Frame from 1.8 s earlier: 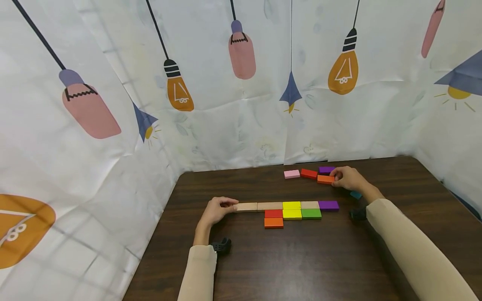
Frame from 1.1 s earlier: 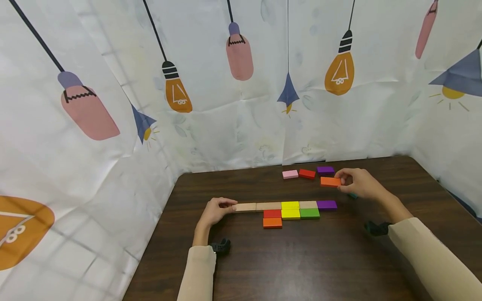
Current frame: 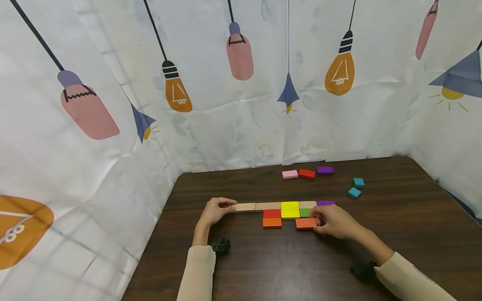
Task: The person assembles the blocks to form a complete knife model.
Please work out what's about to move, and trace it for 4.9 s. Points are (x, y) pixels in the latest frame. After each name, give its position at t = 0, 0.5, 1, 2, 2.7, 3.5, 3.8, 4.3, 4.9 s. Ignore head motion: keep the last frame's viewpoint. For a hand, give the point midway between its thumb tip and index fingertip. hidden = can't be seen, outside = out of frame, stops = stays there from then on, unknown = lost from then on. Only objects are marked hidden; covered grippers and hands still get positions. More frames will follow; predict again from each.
orange block: (306, 223) (300, 223) (296, 223) (292, 222) stops
right hand: (308, 227) (301, 227) (296, 226) (291, 225) (298, 209) (322, 173) (326, 171) (325, 170) (325, 174)

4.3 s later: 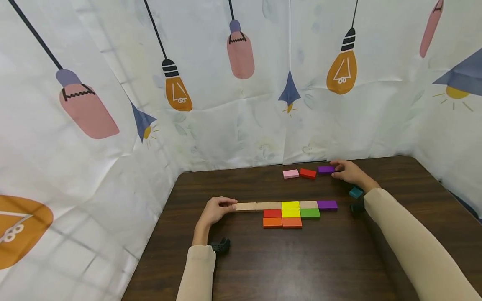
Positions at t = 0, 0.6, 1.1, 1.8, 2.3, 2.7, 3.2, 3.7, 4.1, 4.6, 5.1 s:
purple block: (326, 170) (326, 172) (327, 174) (330, 185) (327, 204) (325, 216) (322, 221) (321, 223) (321, 223) (316, 222) (314, 222)
right hand: (326, 169) (326, 174) (327, 175) (331, 188) (329, 208) (327, 219) (323, 224) (322, 225) (322, 224) (319, 224) (317, 224)

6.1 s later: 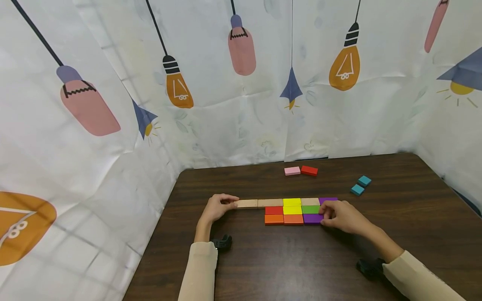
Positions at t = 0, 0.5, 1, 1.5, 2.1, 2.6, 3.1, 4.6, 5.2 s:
red block: (310, 171) (310, 171) (310, 171) (310, 171) (309, 170) (310, 172) (314, 176) (310, 211) (291, 226)
right hand: (316, 220) (318, 196) (316, 172) (312, 170) (308, 170) (309, 173) (313, 176) (310, 214) (291, 228)

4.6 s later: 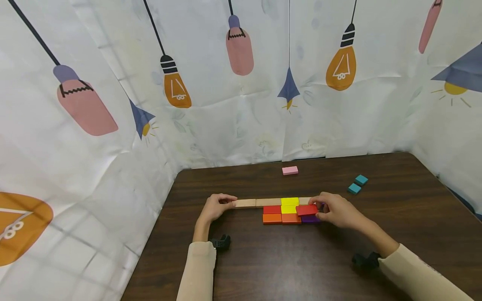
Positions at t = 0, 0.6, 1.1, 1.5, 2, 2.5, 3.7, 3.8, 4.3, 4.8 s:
red block: (307, 210) (289, 225) (284, 227) (282, 229) (281, 230) (275, 227) stops
right hand: (308, 213) (289, 227) (284, 229) (281, 231) (280, 233) (274, 232) (274, 231) (274, 231) (274, 231) (276, 224)

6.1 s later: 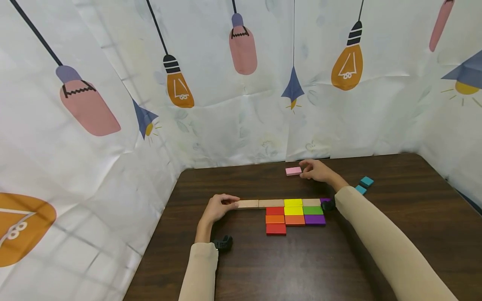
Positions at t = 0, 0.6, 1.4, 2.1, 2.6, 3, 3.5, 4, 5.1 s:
pink block: (293, 171) (293, 171) (295, 177) (302, 178) (307, 190) (310, 212) (309, 225) (304, 229) (298, 229)
right hand: (294, 170) (293, 172) (295, 179) (301, 179) (307, 193) (311, 216) (310, 228) (305, 232) (300, 233)

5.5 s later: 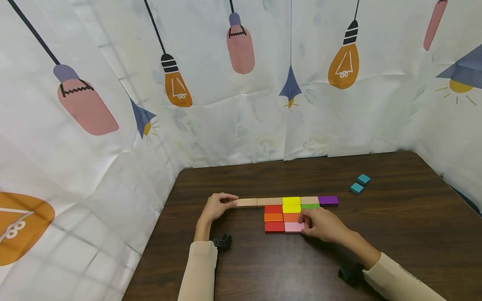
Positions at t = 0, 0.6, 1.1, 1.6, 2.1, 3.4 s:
right hand: (295, 231) (295, 231) (312, 205) (352, 173) (362, 174) (361, 176)

